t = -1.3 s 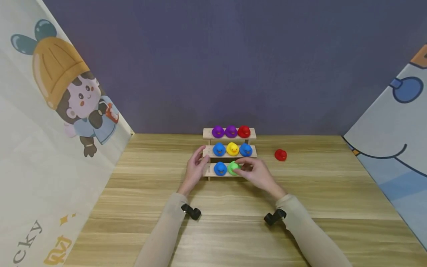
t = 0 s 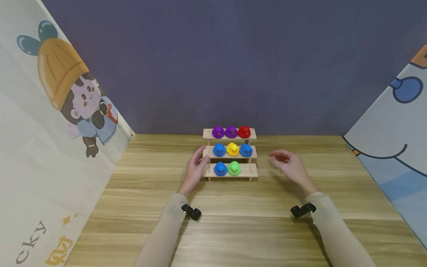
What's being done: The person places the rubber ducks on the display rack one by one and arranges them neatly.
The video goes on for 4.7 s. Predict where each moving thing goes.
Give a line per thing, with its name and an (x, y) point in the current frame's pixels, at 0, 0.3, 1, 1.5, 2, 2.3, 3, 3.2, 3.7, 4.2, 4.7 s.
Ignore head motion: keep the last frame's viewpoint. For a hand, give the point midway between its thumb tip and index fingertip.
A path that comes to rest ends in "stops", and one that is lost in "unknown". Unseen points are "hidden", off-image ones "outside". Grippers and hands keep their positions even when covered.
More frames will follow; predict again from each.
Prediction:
red rubber duck: (281, 156) (281, 156) (281, 155) (280, 155) (277, 159) (270, 163) (251, 169) (249, 169) stops
right hand: (272, 157) (280, 154) (286, 153) (286, 153) (282, 157) (275, 161) (256, 168) (252, 168) (250, 169) (250, 169) (264, 164)

